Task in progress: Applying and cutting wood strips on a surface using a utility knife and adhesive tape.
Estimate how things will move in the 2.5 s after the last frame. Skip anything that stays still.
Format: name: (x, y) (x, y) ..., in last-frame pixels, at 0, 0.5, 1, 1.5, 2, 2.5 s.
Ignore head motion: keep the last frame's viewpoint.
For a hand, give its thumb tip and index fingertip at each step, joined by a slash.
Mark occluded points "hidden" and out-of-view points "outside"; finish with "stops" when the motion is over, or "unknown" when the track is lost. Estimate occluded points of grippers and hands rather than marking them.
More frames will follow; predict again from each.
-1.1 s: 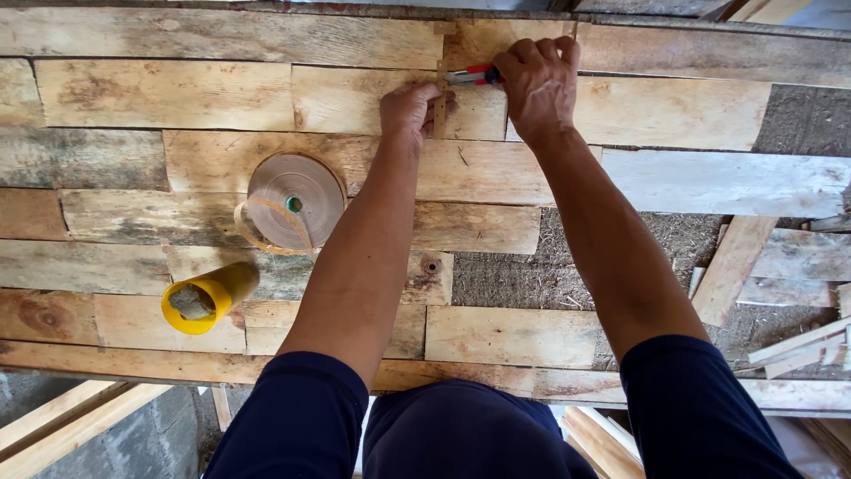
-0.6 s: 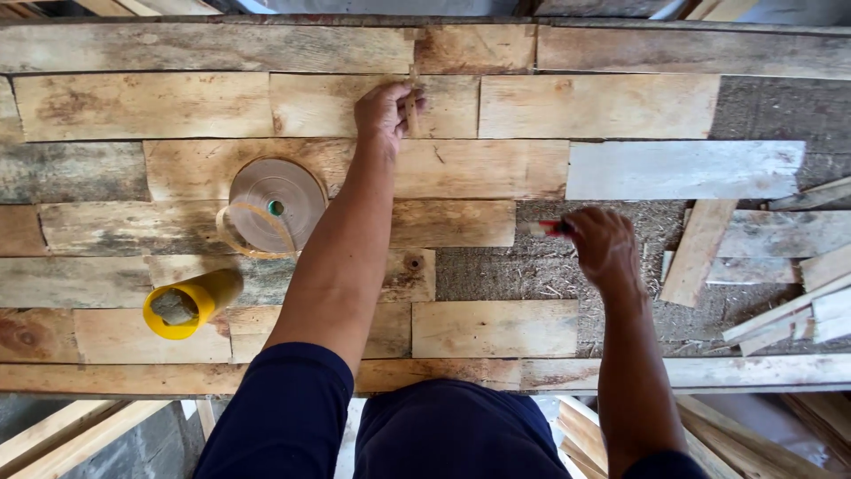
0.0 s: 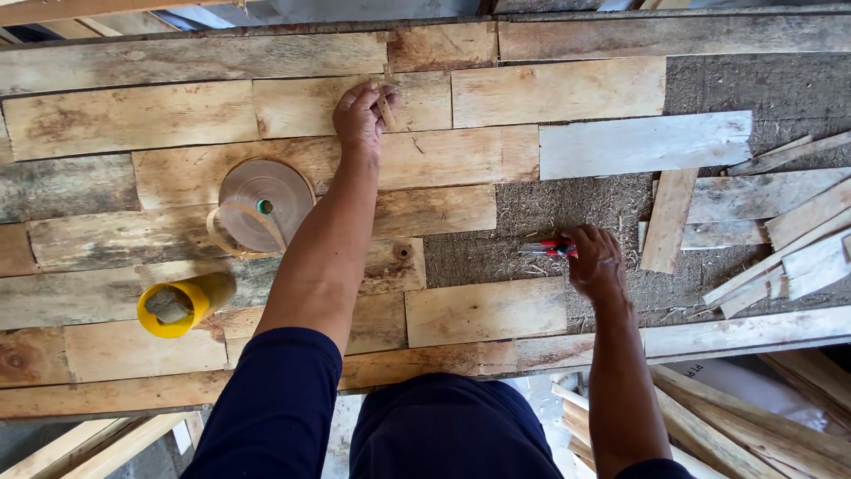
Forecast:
red utility knife: (551, 249) (554, 246) (513, 195) (507, 201) stops
short piece of brown tape: (386, 112) (394, 159) (421, 223) (440, 238) (413, 261) (363, 295)
left hand: (374, 91)/(372, 85) (393, 145)/(389, 136) (422, 212)/(420, 205) (426, 240)/(424, 235) (412, 263)/(411, 259) (365, 291)/(363, 286)
right hand: (566, 249)/(560, 231) (560, 256)/(561, 242) (510, 226)/(522, 211) (464, 232)/(463, 228) (421, 263)/(411, 246) (361, 298)/(356, 282)

